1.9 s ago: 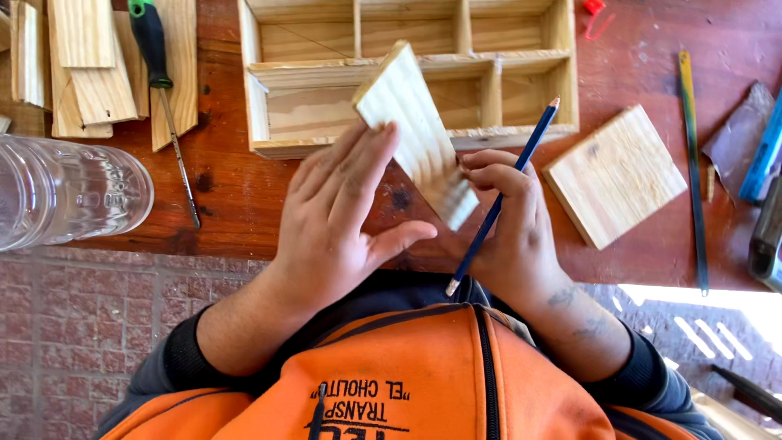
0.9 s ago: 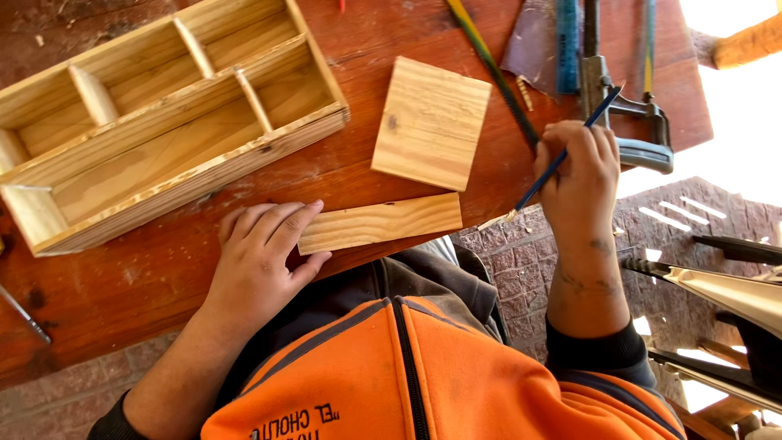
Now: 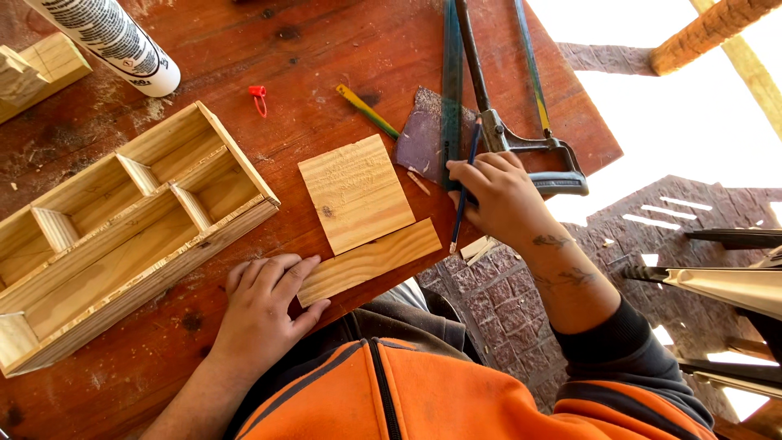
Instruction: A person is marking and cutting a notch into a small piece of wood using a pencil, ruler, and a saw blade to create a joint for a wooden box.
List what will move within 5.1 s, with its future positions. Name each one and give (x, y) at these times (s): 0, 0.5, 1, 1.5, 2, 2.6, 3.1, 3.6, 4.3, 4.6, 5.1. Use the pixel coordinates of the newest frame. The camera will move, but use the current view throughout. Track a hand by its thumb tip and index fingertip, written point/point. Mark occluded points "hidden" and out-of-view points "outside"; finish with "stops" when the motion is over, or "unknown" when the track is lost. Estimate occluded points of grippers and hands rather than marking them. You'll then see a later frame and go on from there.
narrow wood strip: (368, 263) (369, 260) (369, 260) (373, 252) (399, 212) stops
blue pencil: (466, 187) (496, 163) (492, 153) (472, 272) (428, 272) (439, 203) (452, 198) (441, 208) (443, 220) (449, 210) (448, 206)
translucent blue ruler: (452, 88) (458, 76) (458, 65) (363, 177) (342, 188) (327, 176) (329, 165) (330, 167) (328, 164) (326, 162) (322, 159)
square wood board: (357, 193) (356, 192) (393, 121) stops
left hand: (326, 302)/(315, 258) (350, 275)/(349, 232) (377, 186)/(388, 149) (334, 289)/(328, 255) (350, 247)/(358, 215) (363, 266)/(352, 214) (368, 263)/(357, 213) stops
right hand: (450, 192)/(449, 171) (478, 150)/(476, 162) (482, 132)/(474, 132) (431, 252)/(453, 256) (397, 282)/(393, 272) (389, 188)/(373, 190) (390, 204)/(384, 212) (382, 202)/(375, 205) (382, 209)/(377, 212) (385, 216)/(381, 225) (385, 217)/(382, 226)

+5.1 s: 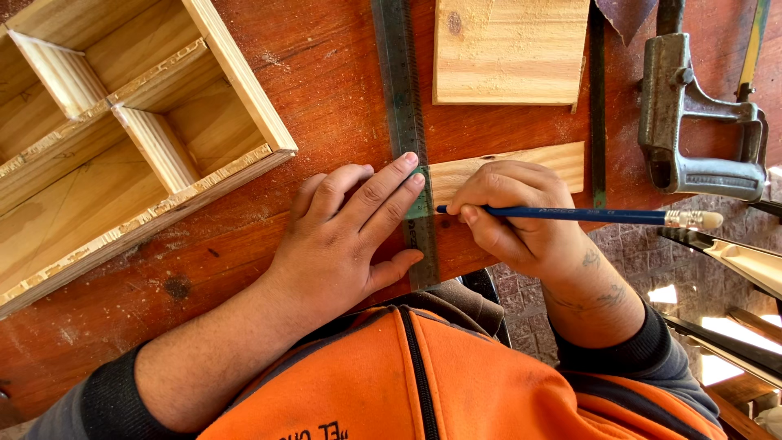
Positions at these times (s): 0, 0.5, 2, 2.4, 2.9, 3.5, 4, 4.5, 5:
narrow wood strip: (481, 180) (478, 179) (486, 202) (610, 119) (577, 183) (449, 167) (458, 108) (448, 96) (425, 147)
blue pencil: (577, 214) (549, 229) (510, 241) (681, 212) (631, 239) (566, 236) (609, 7) (521, 61) (628, 117)
translucent blue ruler: (403, 132) (403, 130) (330, 17) (319, 66) stops
square wood board: (510, 40) (510, 40) (510, 40) (510, 40) (466, 95) (453, 130) (453, 130) (438, 118) (419, 151)
purple sandpaper piece: (626, 15) (626, 15) (626, 15) (626, 15) (626, 15) (626, 15) outside outside outside
left hand: (423, 250)/(420, 178) (421, 249)/(419, 178) (401, 238)/(352, 144) (444, 193)/(453, 98) (420, 204)/(434, 140) (426, 223)/(436, 150) (438, 183)/(427, 64) (460, 214)/(452, 107) (429, 216)/(423, 143)
right hand: (466, 204)/(454, 211) (460, 182)/(447, 180) (461, 220)/(473, 203) (586, 166)/(647, 127) (541, 206)/(616, 161) (493, 167)/(524, 155) outside (494, 33)/(500, 3) (567, 94)/(569, 114)

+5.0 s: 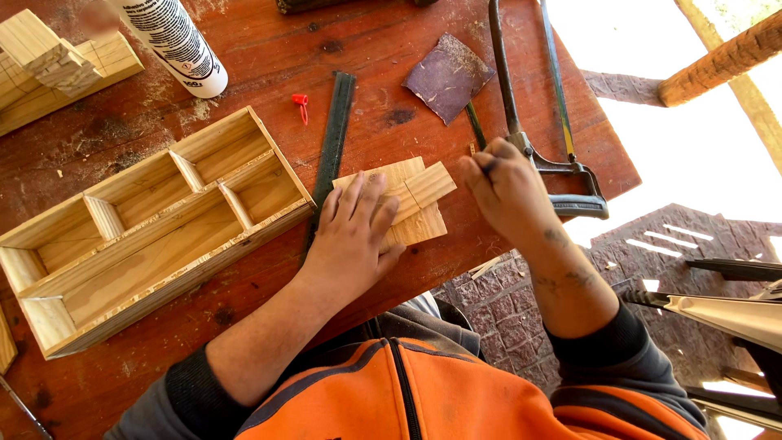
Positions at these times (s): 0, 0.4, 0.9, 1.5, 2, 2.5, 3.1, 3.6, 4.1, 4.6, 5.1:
narrow wood strip: (393, 204) (388, 204) (379, 236) (385, 241) stops
blue pencil: (486, 167) (444, 142) (433, 170) stops
square wood board: (390, 205) (396, 211) (390, 243) (384, 240) stops
loose yellow-green saw blade: (475, 125) (475, 125) (489, 169) (492, 194) (465, 211) (437, 224) (394, 215) (387, 210) (385, 212) (391, 210) (378, 205)
left hand: (402, 248)/(392, 202) (395, 227)/(393, 190) (384, 259)/(393, 223) (386, 265)/(390, 230) (383, 266)/(389, 234) (388, 266)/(387, 236) (399, 260)/(395, 231) stops
right hand: (460, 163)/(467, 175) (447, 150)/(451, 135) (496, 241)/(498, 228) (500, 250)/(505, 220) (489, 274)/(487, 272) (468, 311)/(465, 255) (438, 294)/(422, 254) (437, 300)/(421, 256) (436, 297)/(419, 255) (435, 286)/(422, 244) (425, 276)/(410, 236)

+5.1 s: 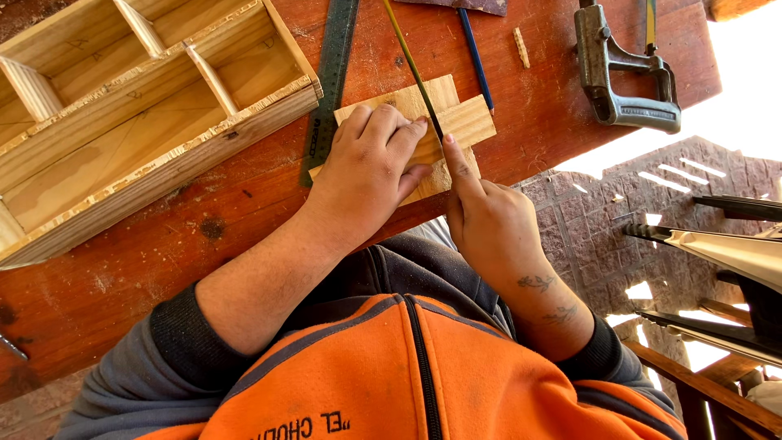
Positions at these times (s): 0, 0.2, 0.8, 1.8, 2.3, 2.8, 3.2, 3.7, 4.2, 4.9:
loose yellow-green saw blade: (418, 81) (414, 81) (512, 100) (531, 138) (451, 132) (435, 123) (440, 127) (462, 151) (441, 136) (438, 122)
left hand: (428, 167)/(423, 123) (428, 167)/(422, 122) (426, 170)/(420, 121) (405, 160)/(401, 135) (423, 172)/(423, 124) stops
right hand: (457, 189)/(444, 137) (459, 190)/(445, 138) (513, 218)/(525, 161) (527, 186)/(518, 148) (471, 199)/(458, 140) (462, 190)/(447, 133) (464, 196)/(450, 140) (481, 218)/(469, 167) (463, 203)/(449, 150) (462, 190)/(448, 137)

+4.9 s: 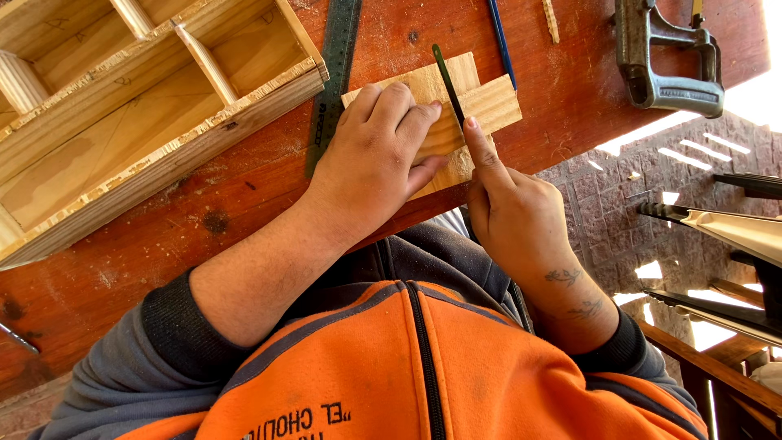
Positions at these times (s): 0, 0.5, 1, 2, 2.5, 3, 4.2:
narrow wood strip: (431, 128) (432, 127) (433, 128) (430, 127) (430, 130) (429, 136) (444, 154)
loose yellow-green saw blade: (456, 105) (454, 103) (467, 143) (461, 120) (466, 132) (461, 126) (503, 161)
left hand: (440, 159)/(437, 107) (444, 156)/(436, 105) (443, 160)/(440, 106) (444, 155)/(437, 106) (444, 159)/(436, 106) (442, 167)/(437, 111) (468, 161)/(472, 135)
right hand: (480, 180)/(467, 122) (480, 185)/(472, 121) (490, 212)/(482, 162) (482, 190)/(478, 139) (489, 201)/(483, 148) (486, 196)/(478, 145) (505, 218)/(525, 186)

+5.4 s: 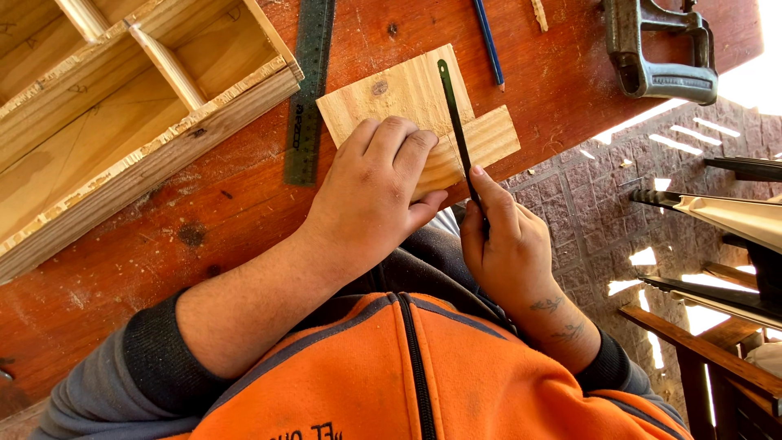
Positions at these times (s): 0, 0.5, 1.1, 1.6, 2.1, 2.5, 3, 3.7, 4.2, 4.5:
narrow wood strip: (422, 161) (424, 162) (426, 165) (427, 166) (429, 168) (430, 169) (433, 168) stops
loose yellow-green saw blade: (462, 144) (458, 137) (463, 147) (466, 157) (463, 150) (459, 139) (467, 165) (469, 170) (456, 141) (459, 158)
left hand: (445, 192)/(435, 137) (446, 194)/(432, 142) (445, 195)/(432, 148) (448, 194)/(433, 152) stops
right hand: (478, 207)/(480, 172) (472, 197)/(473, 163) (482, 216)/(481, 185) (489, 223)/(485, 191) (482, 217)/(475, 180) (478, 209)/(469, 174) (488, 232)/(478, 197) (492, 237)/(481, 205) (482, 210)/(471, 173) (485, 226)/(472, 190)

